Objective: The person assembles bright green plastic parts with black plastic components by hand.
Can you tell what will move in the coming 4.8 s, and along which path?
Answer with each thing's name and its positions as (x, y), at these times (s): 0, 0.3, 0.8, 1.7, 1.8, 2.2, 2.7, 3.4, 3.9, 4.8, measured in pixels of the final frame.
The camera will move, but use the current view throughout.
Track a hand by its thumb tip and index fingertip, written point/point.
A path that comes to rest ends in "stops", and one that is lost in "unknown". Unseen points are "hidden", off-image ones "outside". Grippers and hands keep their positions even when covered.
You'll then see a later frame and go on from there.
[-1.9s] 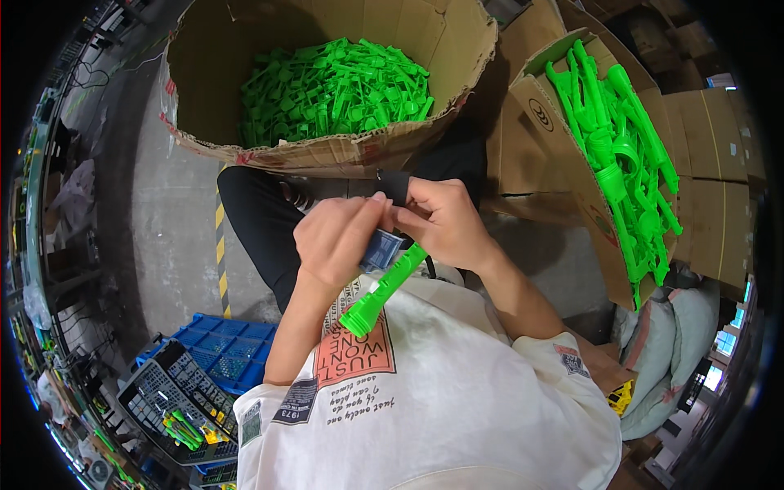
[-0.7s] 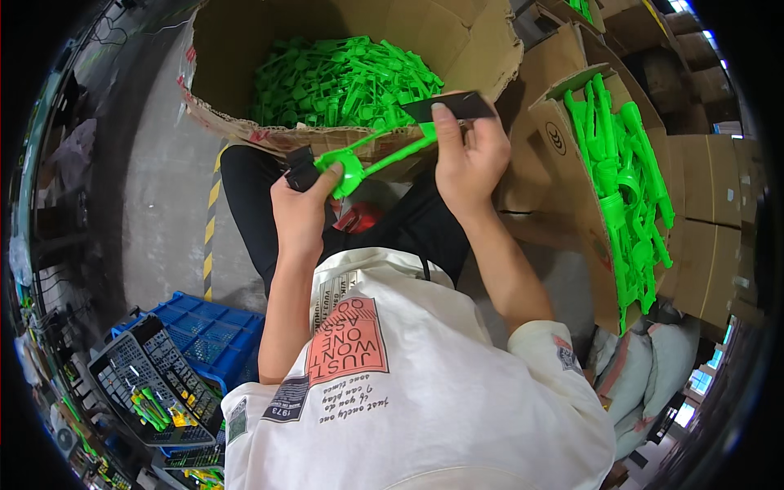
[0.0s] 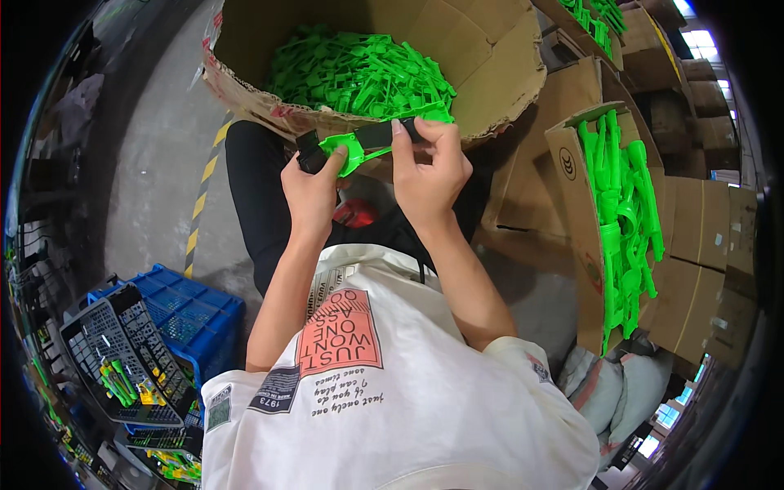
stack of black plastic strips: (311, 152) (313, 152) (313, 148) (311, 133) (311, 129) (292, 137) (270, 132) (278, 121) (252, 132) (237, 128)
green slotted plastic frame: (385, 136) (386, 135) (386, 136) (380, 125) (380, 124) (368, 131) (351, 133) (354, 125) (345, 118) hidden
black plastic strip: (390, 132) (384, 137) (380, 136) (385, 125) (384, 124) (376, 130) (357, 133) (364, 124) (354, 117) hidden
left hand: (343, 147)/(339, 147) (345, 150)/(340, 151) (344, 145)/(339, 152) (362, 130)/(334, 124) (362, 127)/(325, 121) (345, 133)/(318, 123) (327, 130)/(294, 125) (329, 122)/(299, 119) (283, 127)/(282, 118) (240, 100)/(248, 99)
right hand: (399, 126)/(419, 123) (390, 132)/(406, 140) (391, 132)/(406, 140) (398, 123)/(415, 123) (403, 124)/(417, 122) (407, 124)/(430, 116) (388, 129)/(423, 135) (394, 121)/(415, 107) (415, 126)/(418, 115) (623, 6)/(630, 16)

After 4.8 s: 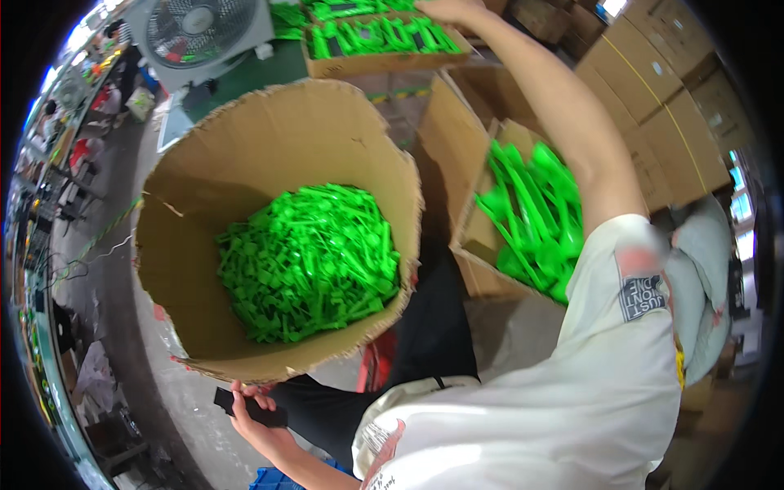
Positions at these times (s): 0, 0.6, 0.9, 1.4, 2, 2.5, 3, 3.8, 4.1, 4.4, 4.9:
stack of black plastic strips: (251, 408) (304, 399) (299, 404) (299, 403) (301, 406) (304, 404) (305, 404) (358, 401) (315, 396) (364, 397) (305, 389)
green slotted plastic frame: hidden (557, 181) (559, 176) (587, 158) (596, 169) (586, 170) (586, 169) (412, 406) (410, 377) (377, 339) (339, 355)
black plastic strip: hidden hidden hidden hidden hidden hidden hidden (392, 407) (396, 370) (368, 319) (348, 360)
left hand: (236, 393)/(238, 380) (307, 388)/(294, 372) (301, 391)/(288, 376) (301, 392)/(293, 379) (302, 393)/(294, 382) (303, 391)/(299, 382) (303, 391)/(298, 380) (396, 406)/(382, 400) (336, 385)/(340, 376) (393, 383)/(375, 374) (320, 373)/(316, 372)
right hand: outside (551, 178)/(570, 170) (555, 179)/(573, 169) (586, 138)/(581, 154) (603, 152)/(602, 166) (597, 155)/(597, 168) (600, 143)/(586, 146) (398, 403)/(403, 392) (404, 356)/(412, 362) (380, 304)/(381, 318) (350, 353)/(348, 335)

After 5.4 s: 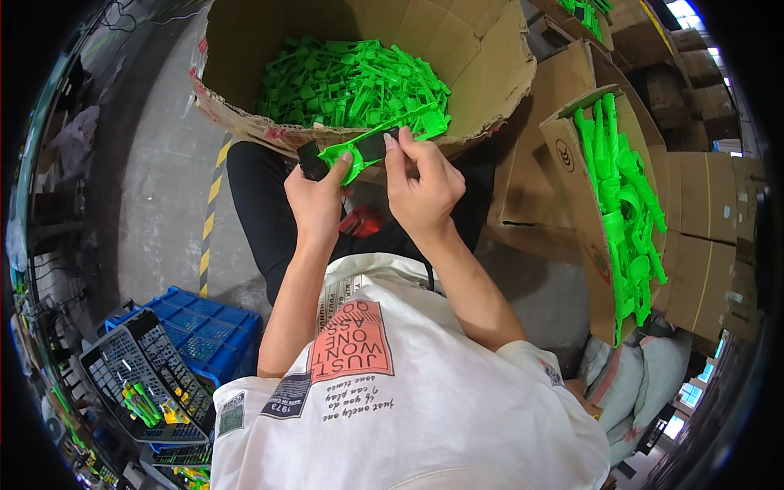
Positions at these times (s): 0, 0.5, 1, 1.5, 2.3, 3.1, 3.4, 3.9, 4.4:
stack of black plastic strips: (312, 160) (311, 144) (303, 146) (288, 144) (295, 144) (294, 142) (296, 140) (297, 139) (289, 145)
green slotted plastic frame: (380, 142) (375, 134) (375, 135) (364, 140) (369, 136) (365, 137) (366, 138) (366, 137) (368, 154)
left hand: (349, 154)/(344, 153) (357, 142)/(340, 141) (354, 139)/(329, 129) (341, 141)/(313, 142) (347, 140)/(315, 136) (345, 139)/(315, 134) (345, 141)/(317, 135) (346, 139)/(315, 134) (337, 151)/(318, 138)
right hand: (391, 141)/(402, 139) (404, 128)/(420, 121) (407, 127)/(428, 108) (395, 135)/(422, 123) (404, 130)/(425, 114) (403, 129)/(423, 114) (397, 137)/(422, 128) (398, 130)/(418, 120) (415, 174)/(414, 133)

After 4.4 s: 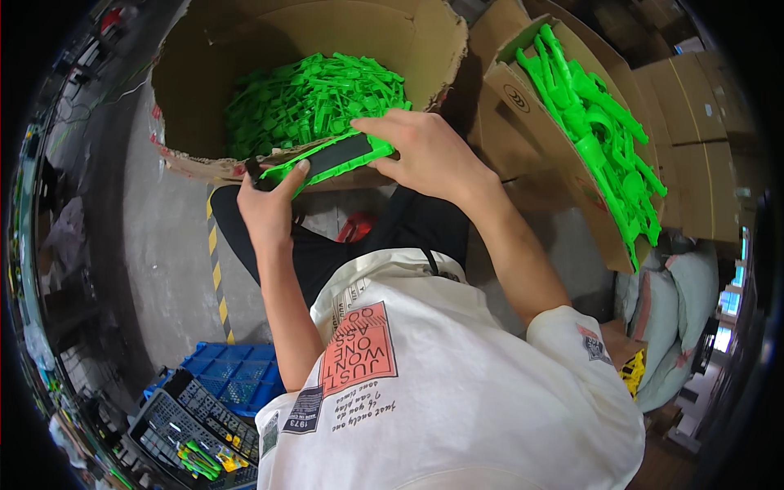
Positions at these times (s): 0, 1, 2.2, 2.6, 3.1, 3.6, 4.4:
stack of black plastic strips: (258, 174) (283, 212) (334, 221) (312, 193) (322, 181) (289, 179) (288, 185)
green slotted plastic frame: (331, 159) outside hidden hidden hidden hidden hidden
green slotted plastic frame: hidden hidden (590, 96) (536, 224) (426, 216) (351, 144) (340, 141)
black plastic strip: hidden hidden hidden (349, 206) (392, 176) (383, 96) (343, 144)
left hand: (303, 166)/(283, 159) (291, 194)/(300, 200) (352, 219)/(341, 209) (345, 192)/(333, 187) (355, 177)/(359, 175) (324, 166)/(318, 166) (318, 165)/(310, 170)
right hand: (379, 163)/(365, 125) outside (577, 108)/(584, 89) (492, 258)/(498, 218) (390, 178)/(401, 181) (375, 106)/(384, 89) (345, 140)/(358, 122)

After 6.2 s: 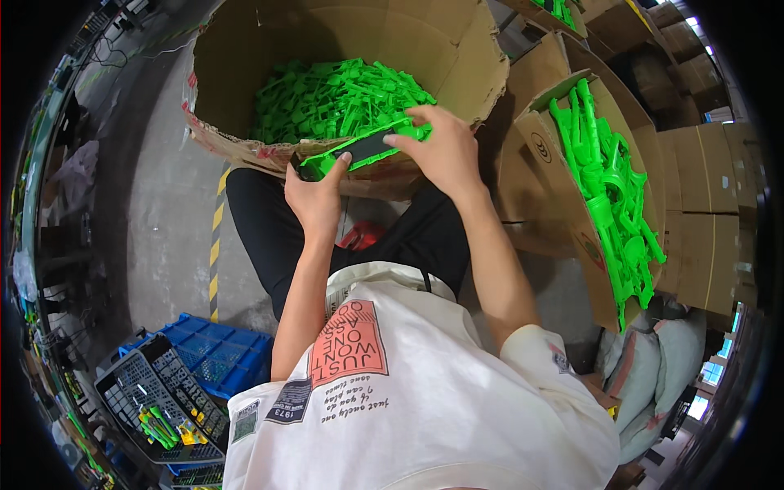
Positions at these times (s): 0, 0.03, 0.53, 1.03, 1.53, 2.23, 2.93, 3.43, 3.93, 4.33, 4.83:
stack of black plastic strips: (299, 167) (299, 167) (278, 171) (271, 169) (274, 165) (279, 171) (267, 174) (341, 193) (340, 201) (317, 195) (335, 176)
green slotted plastic frame: (364, 147) (363, 146) (343, 157) (339, 158) (341, 155) (352, 172) outside hidden hidden hidden hidden
black plastic strip: (368, 147) (367, 146) (351, 154) (347, 156) (350, 154) (363, 171) outside hidden hidden hidden hidden
green slotted plastic frame: hidden hidden hidden hidden hidden hidden hidden hidden (598, 133) (596, 102) (440, 281)
black plastic strip: hidden hidden hidden hidden hidden hidden hidden hidden (364, 212) (354, 203) (383, 200)
left hand: (345, 156)/(324, 149) (345, 156)/(324, 149) (328, 157)/(299, 157) (322, 158)/(294, 156) (325, 156)/(297, 156) (328, 172)/(309, 166) (278, 157)/(284, 157) (351, 190)/(360, 166) (362, 193)/(358, 190) (345, 184)/(337, 182) (382, 185)/(368, 182)
right hand: (396, 138)/(415, 122) (394, 142)/(413, 124) (380, 148)/(405, 141) (371, 151)/(394, 140) (377, 146)/(396, 131) (392, 196)/(388, 148) outside (611, 26)/(625, 42) (598, 133)/(600, 144) (620, 151)/(617, 150) (382, 214)/(392, 215)

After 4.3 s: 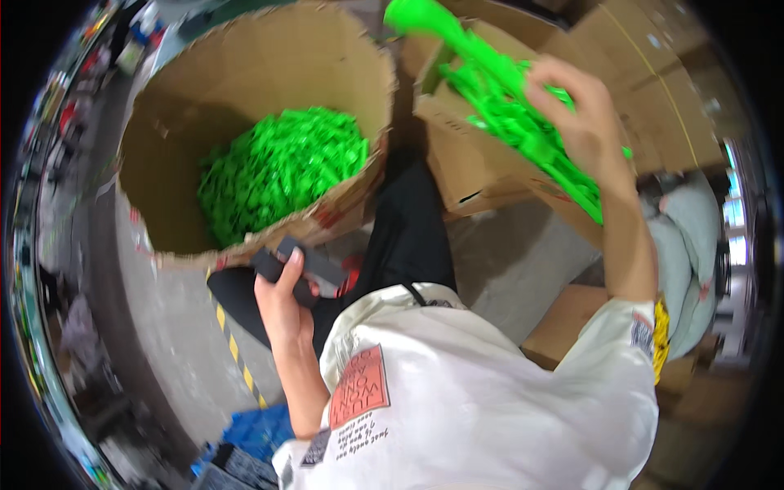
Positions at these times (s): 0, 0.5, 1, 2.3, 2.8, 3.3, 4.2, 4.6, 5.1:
stack of black plastic strips: (279, 272) (283, 252) (277, 257) (305, 265) (309, 277) (330, 303) (292, 272) (324, 273) (266, 267)
green slotted plastic frame: (478, 53) (416, 297) (411, 297) (396, 281) (379, 287) (368, 290) (367, 248) (371, 239) (305, 219)
black plastic strip: (314, 262) (332, 251) (333, 244) (354, 213) (348, 227) (364, 223) (402, 174) (409, 151) (316, 211)
left hand: (297, 251)/(291, 252) (325, 240)/(312, 242) (306, 232)/(306, 230) (337, 250)/(330, 239) (311, 243)/(304, 238) (323, 258)/(316, 260) (306, 255)/(316, 253) (353, 266)/(350, 255) (290, 245)/(284, 243)
right hand: (526, 87)/(523, 87) (338, 264)/(348, 259) (339, 259)/(355, 259) (349, 214)/(344, 212) (339, 236)/(345, 228) (354, 231)/(356, 222) (387, 182)/(389, 168) (404, 154)/(403, 153) (314, 217)/(312, 191)

